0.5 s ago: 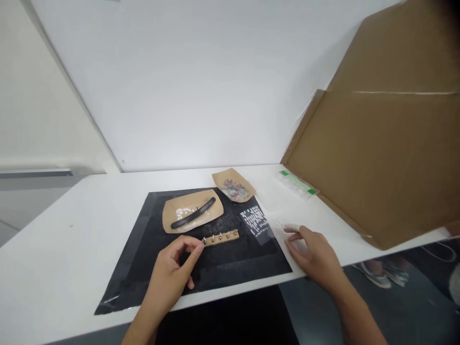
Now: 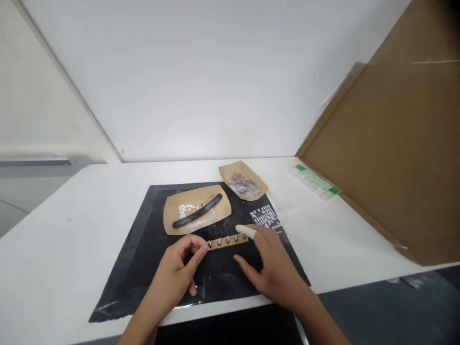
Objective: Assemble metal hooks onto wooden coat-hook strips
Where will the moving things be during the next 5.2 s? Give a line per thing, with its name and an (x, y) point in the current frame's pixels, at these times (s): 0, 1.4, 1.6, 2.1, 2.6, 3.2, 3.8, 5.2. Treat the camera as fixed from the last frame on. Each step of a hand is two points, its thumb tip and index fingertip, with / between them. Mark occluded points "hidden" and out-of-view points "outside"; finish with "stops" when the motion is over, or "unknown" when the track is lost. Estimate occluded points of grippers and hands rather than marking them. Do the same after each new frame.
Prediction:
clear sheet of white adhesive tabs: (296, 236) (296, 236) (296, 236) (296, 236) (296, 236) (296, 236) (296, 236) (274, 266)
left hand: (209, 245)/(207, 249) (214, 242)/(209, 248) (213, 242)/(210, 248) (214, 241)/(208, 245) (211, 248)/(207, 246) (209, 254)/(207, 242) (208, 256)/(206, 237) (266, 297)/(276, 288)
right hand: (241, 255)/(238, 230) (214, 248)/(215, 246) (215, 248)/(215, 246) (215, 248)/(215, 245) (215, 248)/(216, 245) (215, 249)/(214, 242) (221, 257)/(226, 234) (305, 307)/(295, 307)

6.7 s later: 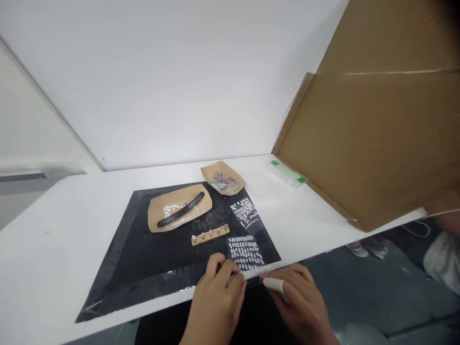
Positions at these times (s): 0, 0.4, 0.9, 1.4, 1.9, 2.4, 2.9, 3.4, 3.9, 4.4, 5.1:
clear sheet of white adhesive tabs: (246, 254) (245, 253) (249, 250) (247, 251) (253, 240) (250, 233) stops
small white adhesive tab: hidden hidden hidden hidden (225, 265) (224, 274) (221, 270) (213, 246) (204, 234) (203, 234) hidden
left hand: (239, 278)/(246, 282) (236, 277)/(245, 281) (226, 265)/(231, 266) (229, 268)/(235, 271) (222, 262)/(223, 268) (220, 269)/(222, 275) (217, 266)/(220, 275) (199, 249)/(202, 242) (200, 238)/(199, 224) (198, 237)/(199, 228) (199, 237)/(199, 230)
right hand: (272, 281)/(264, 283) (272, 280)/(263, 279) (268, 273)/(267, 274) (268, 275)/(265, 279) (261, 273)/(262, 256) (232, 274)/(235, 259) (228, 268)/(228, 258) (219, 245)/(218, 238) (209, 229)/(208, 228) (207, 230)/(205, 229) (205, 230)/(204, 226)

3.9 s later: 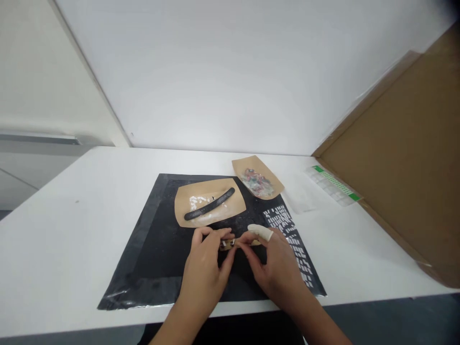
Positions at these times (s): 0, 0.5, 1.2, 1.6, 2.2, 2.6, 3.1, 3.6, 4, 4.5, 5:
clear sheet of white adhesive tabs: (297, 258) (297, 258) (297, 258) (297, 258) (297, 258) (292, 262) (289, 266) (282, 273) (282, 273) (284, 280) (284, 284)
left hand: (231, 246)/(232, 231) (228, 244)/(230, 235) (229, 244)/(230, 237) (229, 243)/(230, 238) (225, 244)/(228, 238) (228, 243)/(230, 241) (234, 254)/(232, 241) (267, 301)/(272, 293) (268, 302)/(275, 293) (272, 307)/(276, 300) (267, 308)/(273, 311)
right hand: (244, 240)/(243, 239) (242, 240)/(239, 239) (240, 240)/(239, 236) (241, 238)/(241, 242) (243, 250)/(239, 254) (295, 261)/(298, 255) (308, 283)/(307, 275) (299, 298)/(296, 286) (301, 297)/(298, 280) (304, 312)/(302, 292) (310, 316)/(306, 300)

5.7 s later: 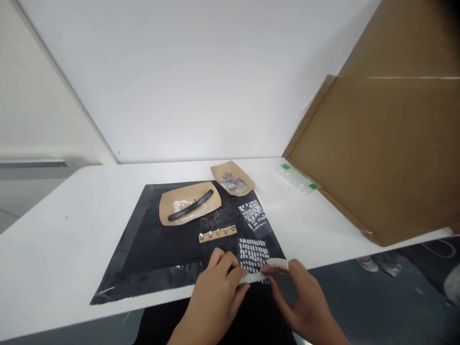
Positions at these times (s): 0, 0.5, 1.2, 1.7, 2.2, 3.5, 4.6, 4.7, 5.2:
clear sheet of white adhesive tabs: (254, 259) (254, 259) (254, 259) (254, 259) (260, 246) (256, 252) stops
left hand: (242, 283)/(249, 277) (245, 280)/(249, 284) (245, 281)/(251, 280) (245, 278)/(248, 285) (238, 264)/(243, 267) (243, 255)/(245, 258) (235, 263)/(242, 261) (234, 263)/(240, 263) (236, 269)/(239, 270)
right hand: (275, 279)/(268, 266) (275, 279)/(268, 268) (276, 279)/(269, 266) (276, 279)/(269, 266) (278, 261)/(272, 253) (275, 270)/(267, 261) stops

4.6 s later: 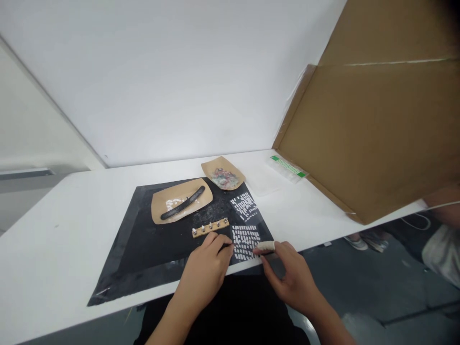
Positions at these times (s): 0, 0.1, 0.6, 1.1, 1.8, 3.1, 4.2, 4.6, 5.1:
clear sheet of white adhesive tabs: (247, 243) (247, 243) (247, 243) (247, 243) (247, 243) (247, 243) (245, 258) (248, 260) (212, 229)
left hand: (228, 253)/(235, 251) (227, 253)/(233, 252) (229, 258)/(232, 259) (234, 257)/(237, 257) (234, 253)/(232, 257) (229, 252)/(233, 254) (231, 273)/(236, 274) (226, 292)/(240, 287) (171, 278)/(183, 277)
right hand: (265, 258)/(258, 251) (265, 258)/(258, 251) (265, 258)/(258, 250) (265, 258)/(258, 250) (264, 257)/(257, 250) (264, 258)/(257, 249) (284, 254)/(274, 248) (275, 251)/(258, 240) (216, 230)/(218, 226)

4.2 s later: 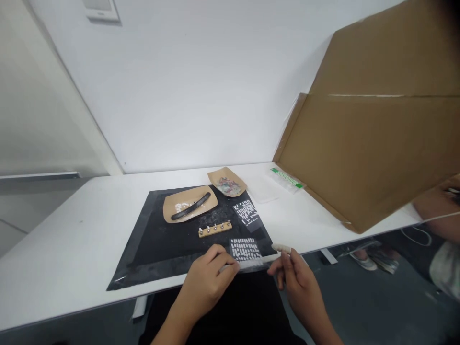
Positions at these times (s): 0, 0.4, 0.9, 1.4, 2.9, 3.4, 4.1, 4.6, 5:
clear sheet of white adhesive tabs: (246, 254) (249, 251) (220, 222) (174, 198) (189, 194) stops
left hand: (233, 267)/(238, 268) (230, 276)/(241, 271) (185, 259)/(196, 255) (141, 220)/(145, 209) (189, 198)/(191, 191) stops
right hand: (280, 251)/(272, 248) (271, 245)/(258, 239) (223, 222)/(224, 221) (174, 191)/(179, 188) (192, 192)/(202, 188) (194, 191)/(200, 188) (193, 190)/(199, 187) (194, 189)/(199, 186) (193, 189)/(197, 183)

